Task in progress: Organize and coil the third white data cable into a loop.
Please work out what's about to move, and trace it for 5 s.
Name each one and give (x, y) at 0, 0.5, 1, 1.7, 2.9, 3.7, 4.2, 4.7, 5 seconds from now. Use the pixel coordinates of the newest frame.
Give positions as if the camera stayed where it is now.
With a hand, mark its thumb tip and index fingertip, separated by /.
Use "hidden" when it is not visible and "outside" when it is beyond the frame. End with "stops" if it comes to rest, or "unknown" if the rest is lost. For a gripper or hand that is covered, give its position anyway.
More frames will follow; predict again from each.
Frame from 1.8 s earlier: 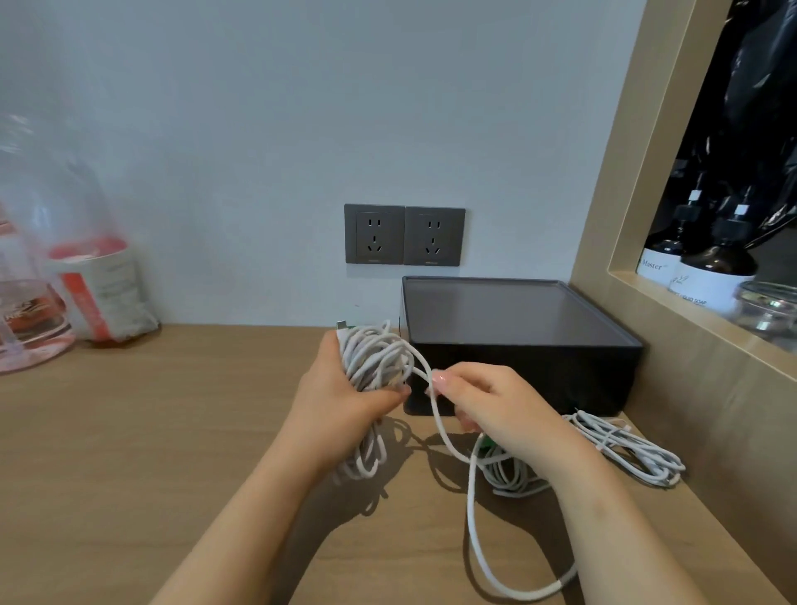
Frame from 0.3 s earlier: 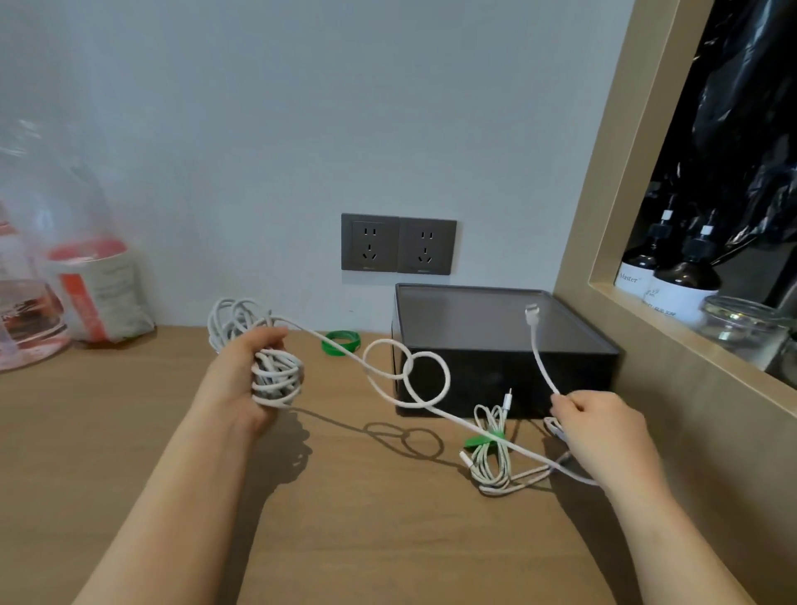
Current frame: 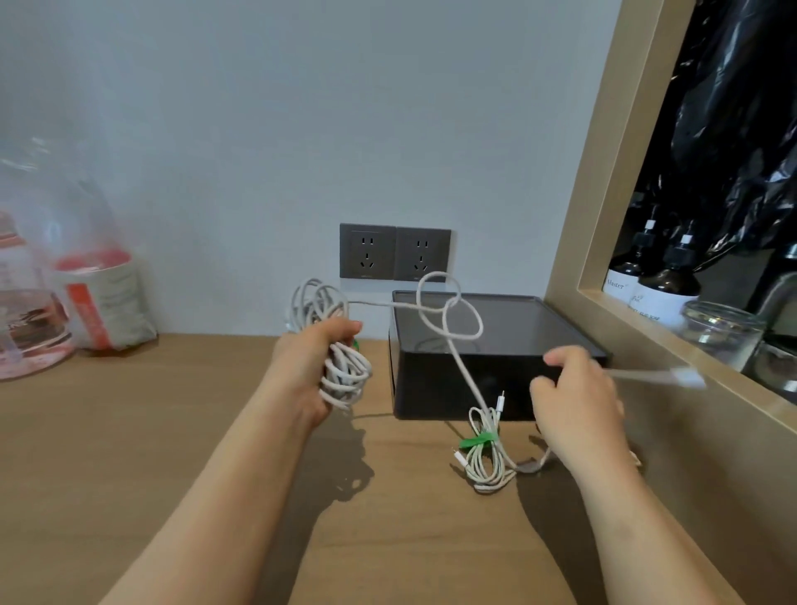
long white data cable: (331, 346) (386, 310) (406, 255) (397, 315) (350, 314) (386, 327) (425, 371) (371, 389) (366, 391)
left hand: (361, 330)/(344, 338) (430, 278)/(416, 287) (457, 181)/(461, 188) (439, 281)/(435, 292) (382, 271)/(370, 284) (420, 335)/(400, 282) (444, 393)/(438, 342) (403, 378)/(391, 371) (398, 378)/(382, 375)
right hand: (543, 374)/(539, 352) (506, 278)/(506, 259) (516, 327)/(513, 304) (514, 279)/(499, 291) (591, 216)/(590, 247) (483, 279)/(454, 291) (471, 311)/(454, 323) (458, 353)/(460, 355) (483, 325)/(474, 319)

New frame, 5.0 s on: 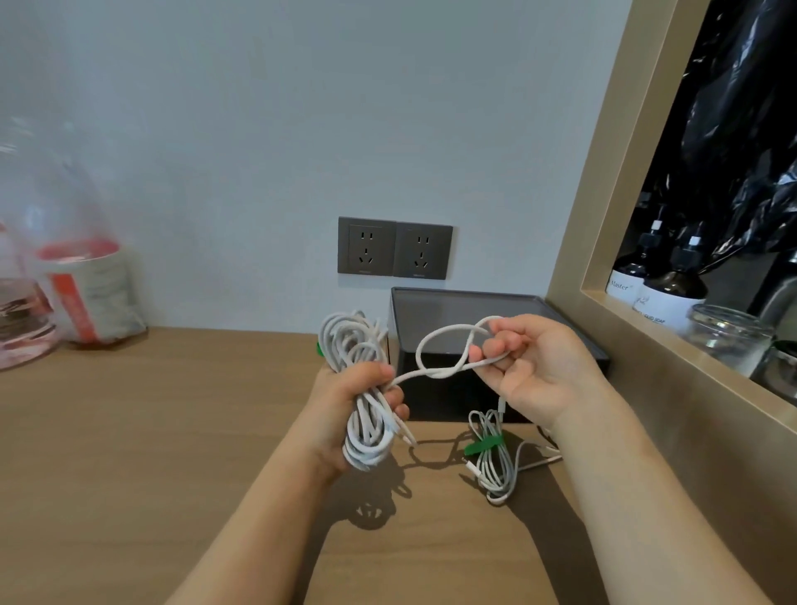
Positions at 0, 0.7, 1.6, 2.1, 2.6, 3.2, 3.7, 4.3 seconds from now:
long white data cable: (365, 393) (315, 380) (372, 383) (392, 402) (391, 402) (373, 387) (378, 389) (351, 372)
left hand: (400, 380)/(382, 376) (331, 346)/(324, 366) (416, 381)/(383, 361) (420, 410)/(398, 371) (423, 415)/(389, 371) (392, 399)/(369, 357) (401, 405)/(374, 361) (365, 388)/(339, 352)
right hand: (487, 325)/(478, 319) (455, 362)/(439, 358) (455, 371)/(433, 361) (419, 395)/(427, 387) (430, 423)/(422, 412) (428, 423)/(415, 417) (421, 386)/(411, 396) (497, 347)/(477, 361)

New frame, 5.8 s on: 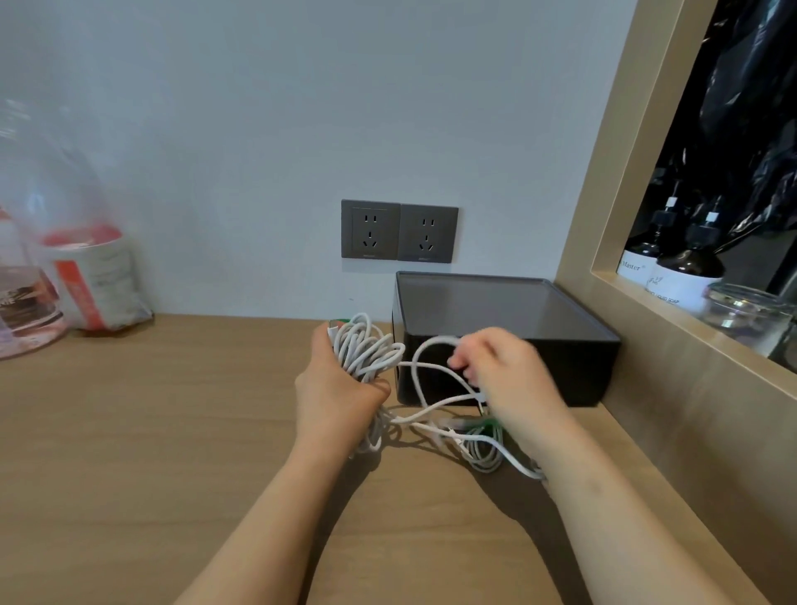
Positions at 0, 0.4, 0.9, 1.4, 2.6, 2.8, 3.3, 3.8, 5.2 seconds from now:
long white data cable: (366, 362) (365, 356) (375, 352) (364, 358) (340, 363) (302, 363) (294, 363) (378, 372) (404, 377)
left hand: (378, 375)/(359, 334) (380, 365)/(359, 329) (400, 363)/(377, 318) (365, 372)/(356, 323) (364, 338)/(350, 333) (314, 326)/(307, 341) (319, 329)/(303, 333) (408, 365)/(391, 335) (423, 388)/(412, 335)
right hand: (466, 332)/(453, 350) (578, 303)/(582, 353) (451, 347)/(456, 363) (599, 238)/(596, 255) (416, 364)/(407, 387) (423, 384)/(422, 433) (494, 359)/(516, 351) (480, 332)/(458, 343) (458, 330)/(432, 337)

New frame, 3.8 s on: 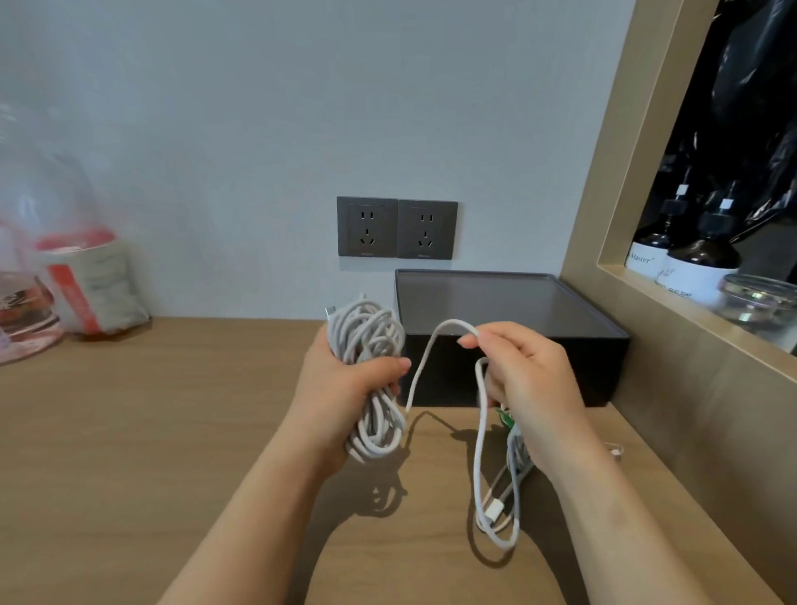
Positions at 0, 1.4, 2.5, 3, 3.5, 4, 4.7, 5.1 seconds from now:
long white data cable: (371, 374) (398, 379) (391, 391) (356, 390) (349, 370) (308, 362) (317, 373) (360, 400)
left hand: (403, 366)/(386, 335) (419, 390)/(407, 335) (408, 371)/(413, 342) (352, 327)/(377, 334) (359, 341)/(319, 321) (314, 327)/(315, 334) (330, 339)/(347, 315) (402, 404)/(403, 374)
right hand: (478, 330)/(455, 343) (454, 329)/(426, 337) (402, 358)/(392, 346) (361, 380)/(345, 354) (379, 385)/(381, 347) (478, 361)/(481, 389) (441, 426)/(460, 445) (464, 358)/(463, 386)

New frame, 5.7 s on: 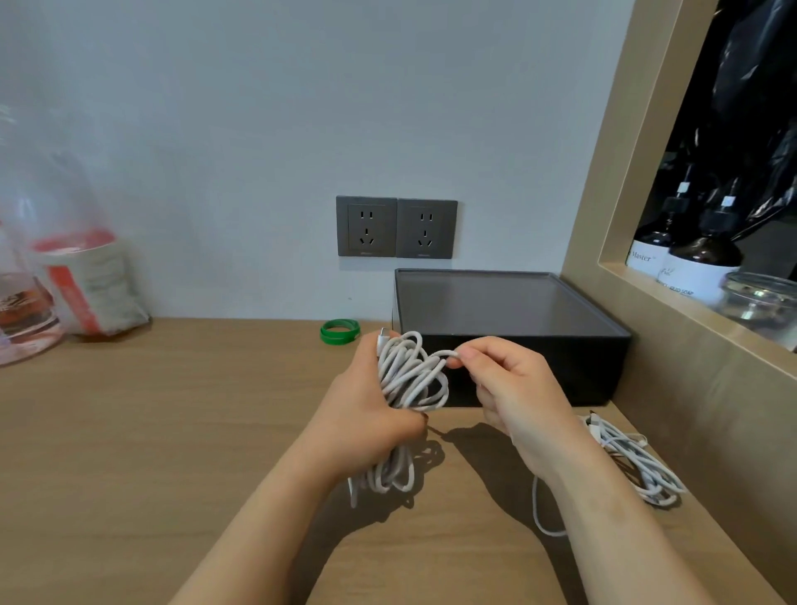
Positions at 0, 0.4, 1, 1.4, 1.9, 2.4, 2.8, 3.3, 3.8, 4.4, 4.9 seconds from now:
long white data cable: (406, 393) (406, 387) (414, 409) (381, 382) (367, 376) (364, 384) (323, 369) (311, 360) (371, 394) (391, 400) (365, 391)
left hand: (425, 412)/(418, 348) (433, 396)/(416, 338) (446, 420)/(430, 351) (408, 375)/(384, 330) (384, 357)/(344, 324) (374, 341)/(372, 338) (340, 345)/(316, 338) (319, 319)/(321, 331) (407, 387)/(395, 352) (418, 410)/(406, 349) (391, 378)/(366, 338)
right hand: (462, 346)/(441, 361) (461, 334)/(436, 347) (455, 339)/(448, 338) (470, 334)/(448, 327) (435, 345)/(428, 345) (382, 377)/(374, 376) (356, 404)/(336, 385) (431, 379)/(437, 411) (441, 357)/(443, 361) (426, 359)/(422, 358) (447, 355)/(439, 351)

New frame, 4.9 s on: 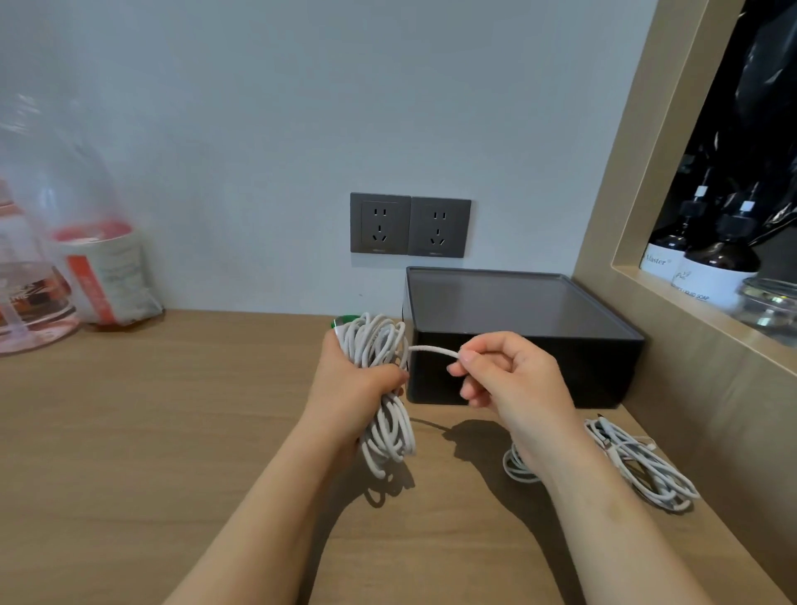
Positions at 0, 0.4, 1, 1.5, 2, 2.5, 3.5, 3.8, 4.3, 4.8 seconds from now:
long white data cable: (379, 387) (383, 384) (401, 389) (385, 394) (296, 387) (298, 362) (360, 417) (358, 425) (371, 436) (393, 456)
green velcro strap: (342, 321) (342, 321) (342, 321) (342, 321) (342, 321) (328, 311) (492, 403) (506, 393) (514, 412) (378, 401)
left hand: (404, 375)/(380, 334) (398, 369)/(376, 332) (423, 350)/(403, 329) (398, 358)/(385, 340) (304, 367)/(291, 340) (312, 342)/(305, 326) (392, 398)/(391, 388) (391, 417)/(389, 390) (405, 430)/(405, 392) (413, 420)/(404, 404)
right hand: (461, 353)/(453, 349) (430, 362)/(424, 351) (419, 363)/(415, 349) (413, 362)/(410, 345) (365, 359)/(356, 334) (338, 326)/(338, 320) (536, 359)/(536, 369) (614, 334)/(606, 340) (625, 326)/(617, 310) (390, 407)/(380, 402)

